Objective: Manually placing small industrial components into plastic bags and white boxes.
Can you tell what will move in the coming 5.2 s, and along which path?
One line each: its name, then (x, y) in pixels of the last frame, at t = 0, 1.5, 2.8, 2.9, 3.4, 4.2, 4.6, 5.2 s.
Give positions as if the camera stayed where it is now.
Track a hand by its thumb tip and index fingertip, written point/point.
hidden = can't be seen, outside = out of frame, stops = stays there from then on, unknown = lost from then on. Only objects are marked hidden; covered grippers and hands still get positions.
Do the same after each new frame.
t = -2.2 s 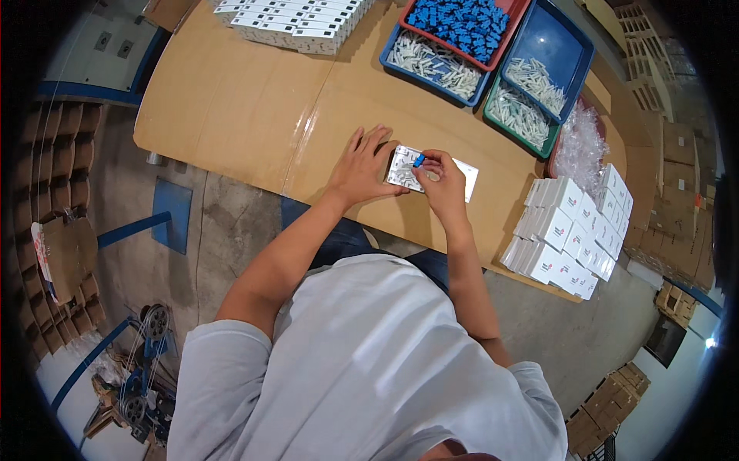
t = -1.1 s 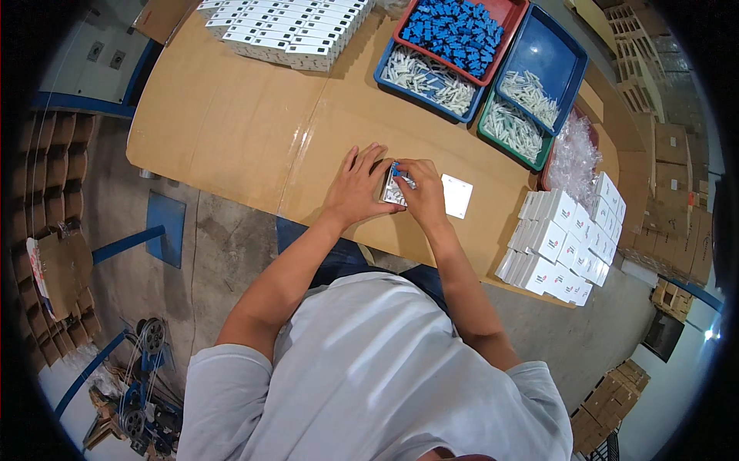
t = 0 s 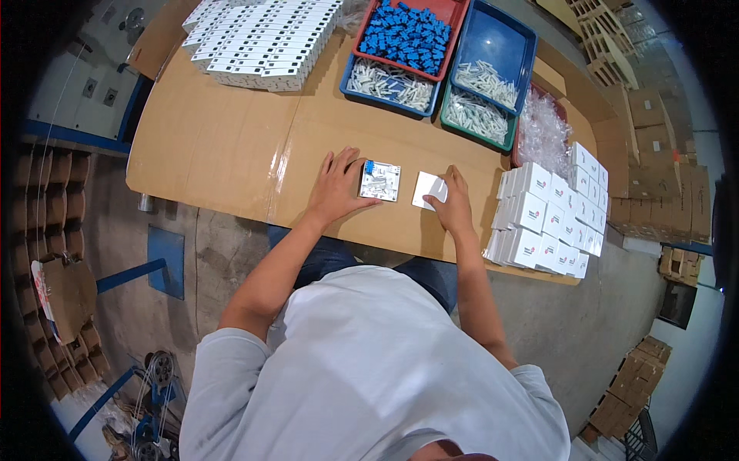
small blue plastic component: (368, 167) (400, 185) hidden hidden hidden hidden hidden hidden
white plastic box base with inner parts: (380, 181) (385, 195) stops
white square lid with red logo: (431, 191) (442, 198) (390, 194) (392, 194) (393, 194) (395, 198) (395, 198) (399, 192)
left hand: (378, 202)/(363, 160) (366, 164)/(401, 173) (369, 167)/(396, 177) (370, 168)/(397, 177) (374, 167)/(404, 177) (375, 171)/(402, 181) (373, 167)/(402, 175) (370, 162)/(413, 177)
right hand: (431, 195)/(442, 171) (443, 178)/(436, 170) (384, 218)/(386, 176) (384, 218)/(386, 177) (389, 217)/(392, 175) (387, 224)/(388, 180) (387, 223)/(386, 177) (396, 227)/(401, 177)

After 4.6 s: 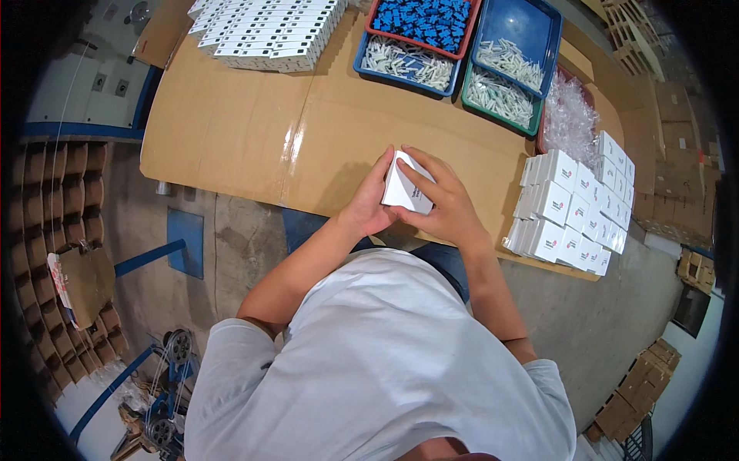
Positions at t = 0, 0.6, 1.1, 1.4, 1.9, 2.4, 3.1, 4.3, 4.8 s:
white plastic box base with inner parts: (401, 183) (402, 180) (405, 187) (410, 183) (411, 186) (409, 186) (411, 161) (424, 188) (421, 208)
white square lid with red logo: (409, 183) (413, 176) (431, 179) (421, 184) (418, 186) (414, 188) (416, 168) (424, 195) (423, 214)
left hand: (388, 148)/(419, 157) (384, 143)/(430, 160) (386, 147)/(432, 163) (384, 147)/(428, 164) (387, 148)/(428, 166) (385, 153)/(419, 162) (403, 178)/(400, 151) (428, 205)/(421, 181) (425, 204)/(417, 196)
right hand: (402, 209)/(400, 160) (411, 213)/(418, 160) (421, 205)/(422, 167) (411, 212)/(409, 171) (409, 217)/(406, 174) (407, 214)/(407, 167) (422, 178)/(421, 159) (435, 203)/(431, 170) (439, 202)/(428, 180)

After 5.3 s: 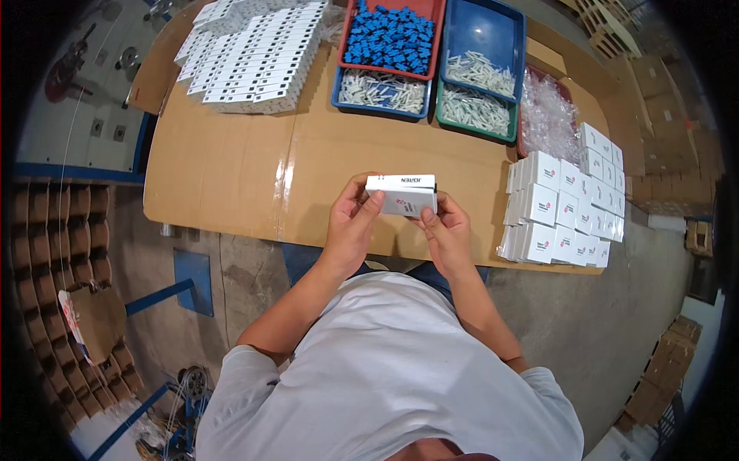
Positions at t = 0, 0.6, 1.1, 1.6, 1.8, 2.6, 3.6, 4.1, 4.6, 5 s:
white plastic box base with inner parts: (401, 190) (413, 214) (420, 226) (409, 208) (410, 200) (416, 177) (340, 83) (262, 7) stops
white square lid with red logo: (405, 203) (412, 225) (419, 236) (409, 219) (409, 213) hidden hidden hidden hidden hidden
left hand: (375, 191)/(378, 175) (402, 238)/(400, 199) (404, 244)/(404, 215) (395, 223)/(393, 198) (398, 210)/(395, 187) (284, 163)/(282, 156) (280, 173)/(262, 163) stops
right hand: (418, 212)/(420, 193) (410, 239)/(411, 206) (417, 244)/(421, 214) (424, 225)/(423, 200) (425, 211)/(425, 192) (421, 178)/(416, 170) (348, 87)/(359, 81) (268, 14)/(277, 4) stops

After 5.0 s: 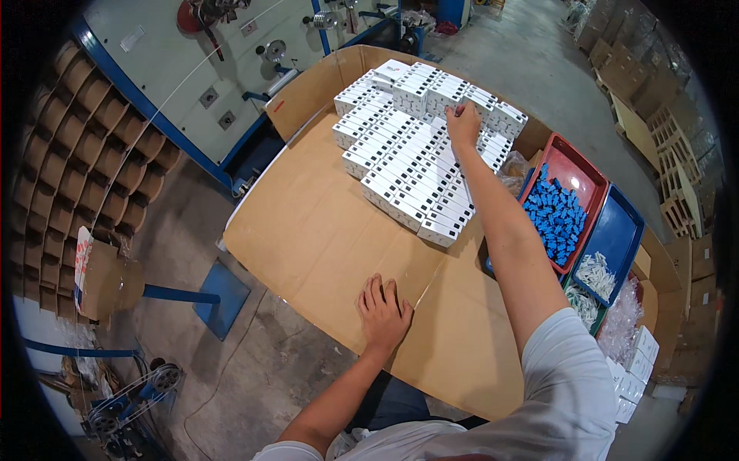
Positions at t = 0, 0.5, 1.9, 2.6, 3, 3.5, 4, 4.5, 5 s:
white square box with red logo: hidden hidden hidden (613, 408) (611, 394) (557, 407) (480, 409) (475, 410) (477, 414)
left hand: (404, 300)/(390, 282) (403, 299)/(389, 279) (453, 405)/(434, 414) (444, 385)/(439, 389) (442, 386)/(437, 390) (460, 404)/(455, 410) (475, 390)/(486, 402) (471, 393)/(480, 402) (471, 400)/(483, 401)
right hand: (447, 109)/(460, 109) (467, 135)/(473, 139) (483, 412)/(487, 407) (609, 403)/(611, 409) (609, 396)/(614, 402) (561, 411)/(577, 402) (483, 405)/(498, 393) (481, 408)/(495, 395) (480, 411)/(492, 397)

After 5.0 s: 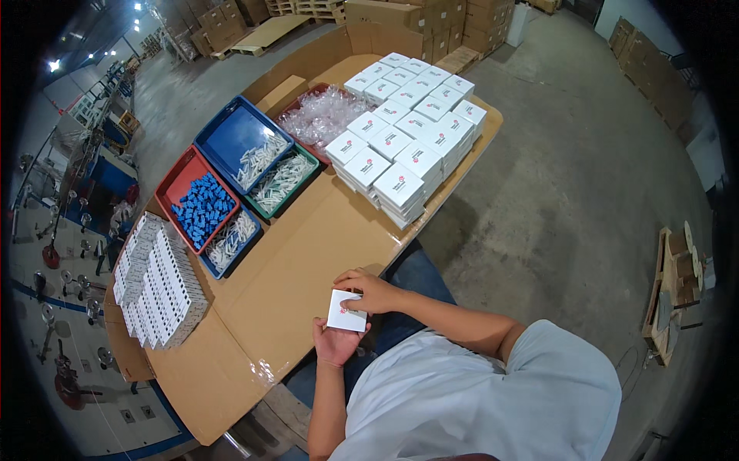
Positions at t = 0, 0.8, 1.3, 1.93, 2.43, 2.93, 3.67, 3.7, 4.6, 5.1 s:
white square box with red logo: (348, 310) (337, 315) (328, 316) (321, 315) (332, 322) (331, 311) (320, 316) (317, 315) (318, 319) (320, 321)
left hand: (323, 317)/(345, 298) (311, 322)/(338, 305) (307, 320)/(326, 308) (328, 317)/(306, 306) (308, 321)/(328, 308) (311, 317)/(316, 301) (318, 322)/(296, 309) (324, 322)/(293, 308) (314, 316)/(322, 302) (317, 319)/(317, 305)
right hand: (346, 306)/(335, 290) (337, 310)/(326, 295) (334, 335)/(315, 311) (346, 335)/(321, 309) (345, 342)/(323, 308) (337, 316)/(325, 301) (333, 317)/(323, 308) (331, 313)/(323, 306) (328, 341)/(307, 309) (331, 343)/(308, 313)

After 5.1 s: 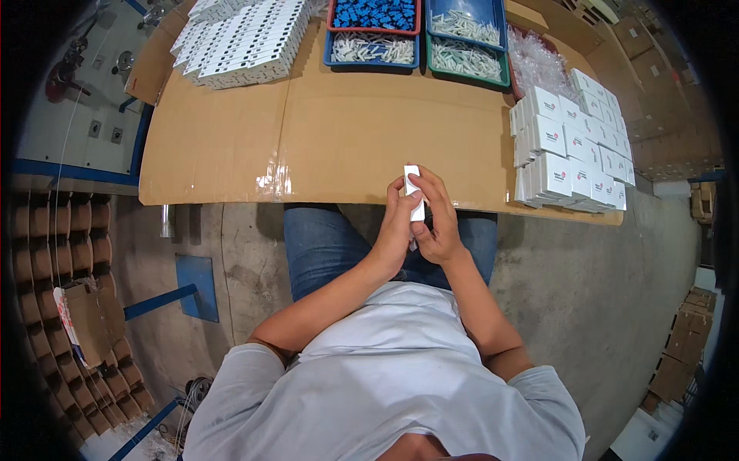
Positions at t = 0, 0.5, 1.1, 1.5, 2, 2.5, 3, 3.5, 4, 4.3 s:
white square box with red logo: (415, 194) (418, 199) (414, 192) (417, 197) (423, 189) (430, 193) (425, 194) (418, 195) (418, 197) (406, 200)
left hand: (410, 189)/(413, 176) (416, 197)/(419, 187) (411, 192)/(412, 178) (429, 223)/(394, 151) (419, 182)/(434, 185) (427, 186)/(442, 194) (422, 188)/(439, 199) (415, 194)/(432, 204) (406, 186)/(427, 194) (372, 175)/(413, 178)
right hand: (411, 225)/(414, 176) (424, 224)/(419, 185) (422, 218)/(417, 171) (425, 210)/(415, 166) (414, 217)/(421, 167) (429, 217)/(430, 176) (428, 217)/(425, 181) (425, 218)/(418, 184) (416, 217)/(424, 167) (398, 245)/(409, 184)

